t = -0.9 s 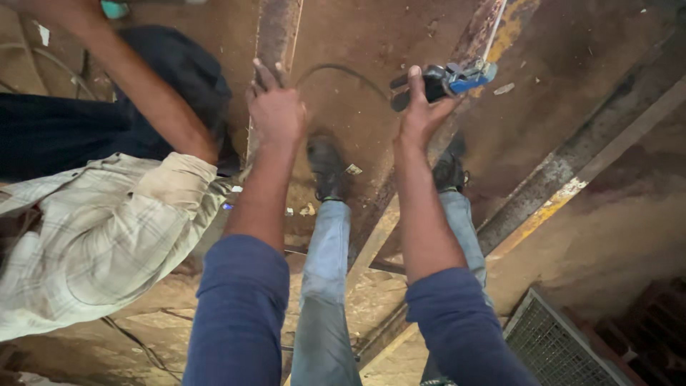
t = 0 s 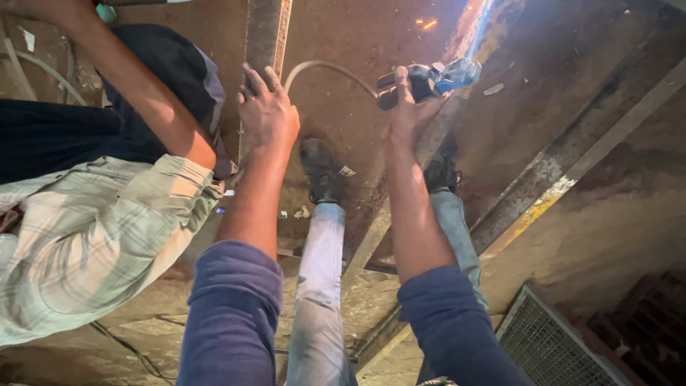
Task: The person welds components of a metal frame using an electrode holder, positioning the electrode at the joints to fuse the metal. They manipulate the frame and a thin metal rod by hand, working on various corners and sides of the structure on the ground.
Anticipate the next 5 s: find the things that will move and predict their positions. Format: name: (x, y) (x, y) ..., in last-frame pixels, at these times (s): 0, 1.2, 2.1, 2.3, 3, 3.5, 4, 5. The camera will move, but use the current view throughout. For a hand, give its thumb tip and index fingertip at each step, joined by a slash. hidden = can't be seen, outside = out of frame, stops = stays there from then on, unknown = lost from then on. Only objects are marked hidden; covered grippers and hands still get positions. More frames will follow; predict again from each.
black and blue electrode holder: (429, 81) (423, 67) (406, 10) (408, 13) (423, 17) (432, 9) (459, 17) (548, 89)
left hand: (288, 106)/(264, 66) (289, 106)/(261, 66) (284, 105)/(264, 66) (282, 99)/(263, 65) (293, 104)/(261, 65) (284, 119)/(252, 66) (327, 107)/(295, 76) (448, 123)/(428, 101)
right hand: (401, 69)/(426, 69) (391, 70)/(430, 53) (379, 27)/outside (376, 26)/outside (391, 15)/outside (403, 10)/outside (428, 31)/outside (543, 84)/(546, 75)

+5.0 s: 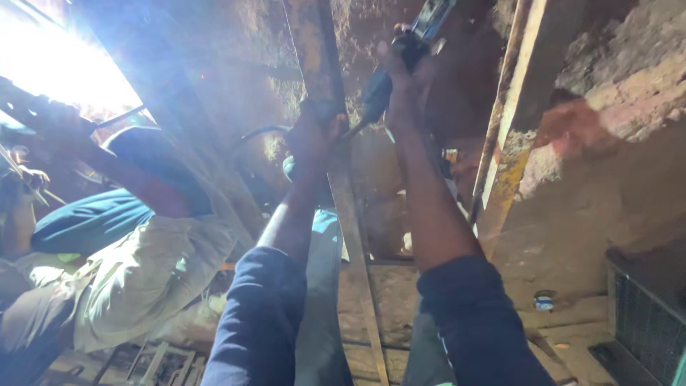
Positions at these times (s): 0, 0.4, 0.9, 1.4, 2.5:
black and blue electrode holder: (407, 49) (405, 54) (411, 53) (422, 42) (405, 44)
left hand: (344, 117)/(320, 103) (344, 116)/(307, 105) (346, 115)/(308, 95) (341, 125)/(315, 114) (307, 241)/(305, 236)
right hand: (388, 51)/(405, 33) (378, 57)/(403, 33) (394, 50)/(406, 31) (402, 38)/(413, 22) (396, 43)/(437, 30)

